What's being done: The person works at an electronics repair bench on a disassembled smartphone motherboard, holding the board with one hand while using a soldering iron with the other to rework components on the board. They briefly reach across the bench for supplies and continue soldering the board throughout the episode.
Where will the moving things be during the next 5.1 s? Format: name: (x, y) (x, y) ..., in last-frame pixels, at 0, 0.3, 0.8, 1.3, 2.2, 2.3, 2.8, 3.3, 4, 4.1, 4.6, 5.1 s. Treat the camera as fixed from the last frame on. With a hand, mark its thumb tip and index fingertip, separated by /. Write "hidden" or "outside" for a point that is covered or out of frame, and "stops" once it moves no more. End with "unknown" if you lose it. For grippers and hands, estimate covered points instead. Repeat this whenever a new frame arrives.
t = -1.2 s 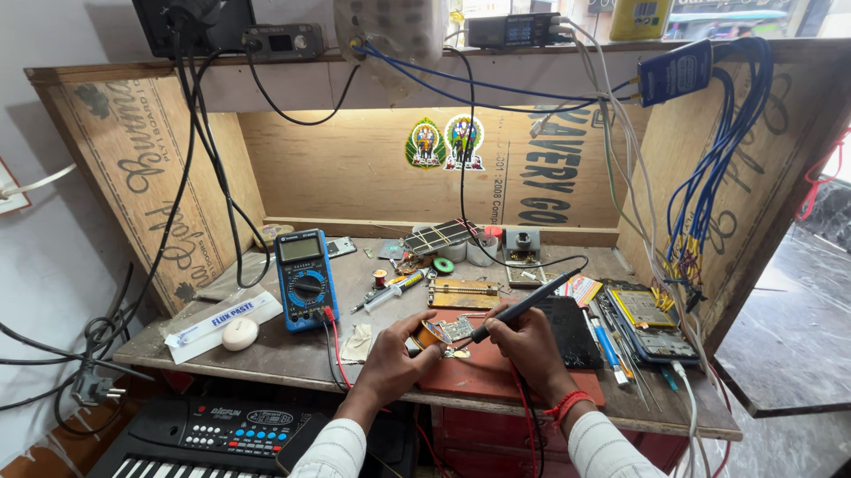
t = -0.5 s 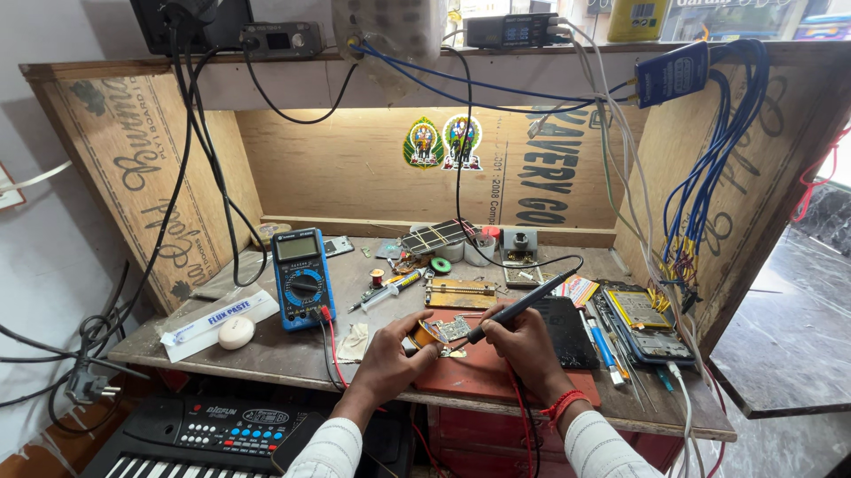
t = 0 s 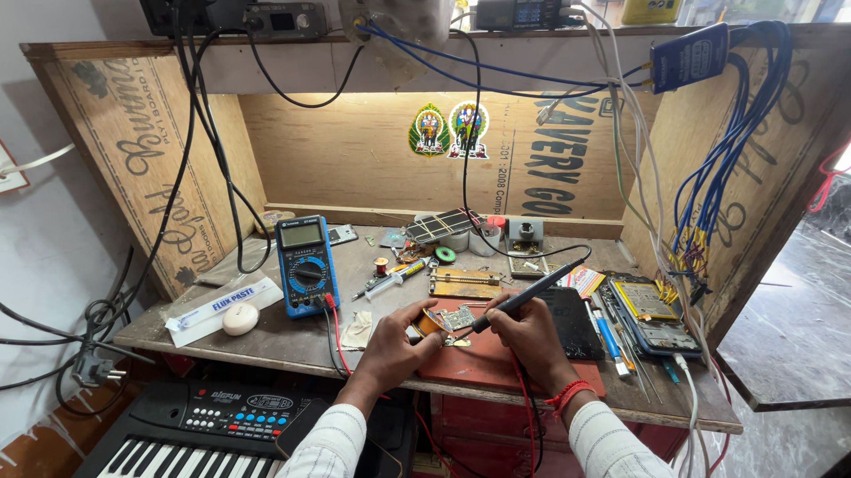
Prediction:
grey-blue soldering iron: (524, 296) (525, 295) (530, 291) (534, 290) (532, 292) (533, 292) (536, 290) (534, 292) (534, 291) (536, 291) (544, 293) (545, 291)
right hand: (488, 313)/(485, 317) (488, 309)/(486, 313) (489, 305)/(487, 307) (492, 306)/(490, 310) (496, 308)/(494, 311) (495, 308)/(494, 312) (493, 310)/(494, 314) (494, 310)/(495, 315) (494, 310)/(493, 313) (494, 309)/(493, 313) (500, 301)/(498, 299) (505, 301)/(501, 308)

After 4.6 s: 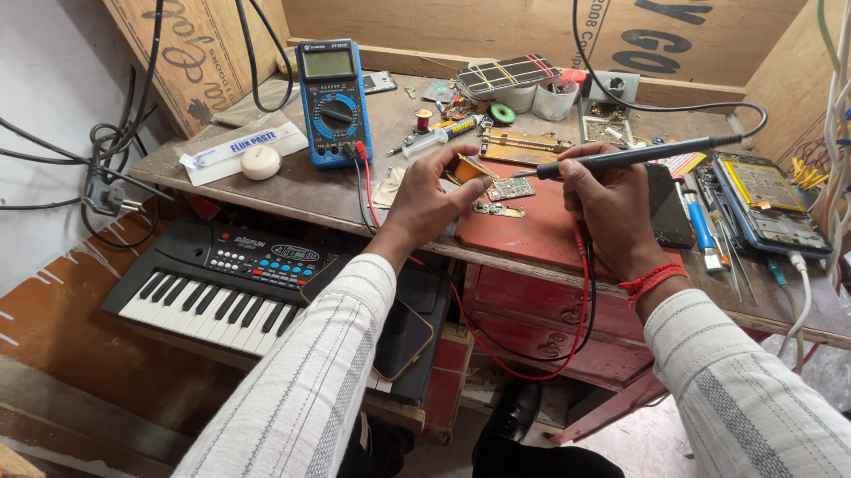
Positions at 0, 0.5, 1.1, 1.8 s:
right hand: (566, 164)/(562, 162) (571, 166)/(563, 175) (567, 159)/(557, 156) (565, 175)/(569, 178)

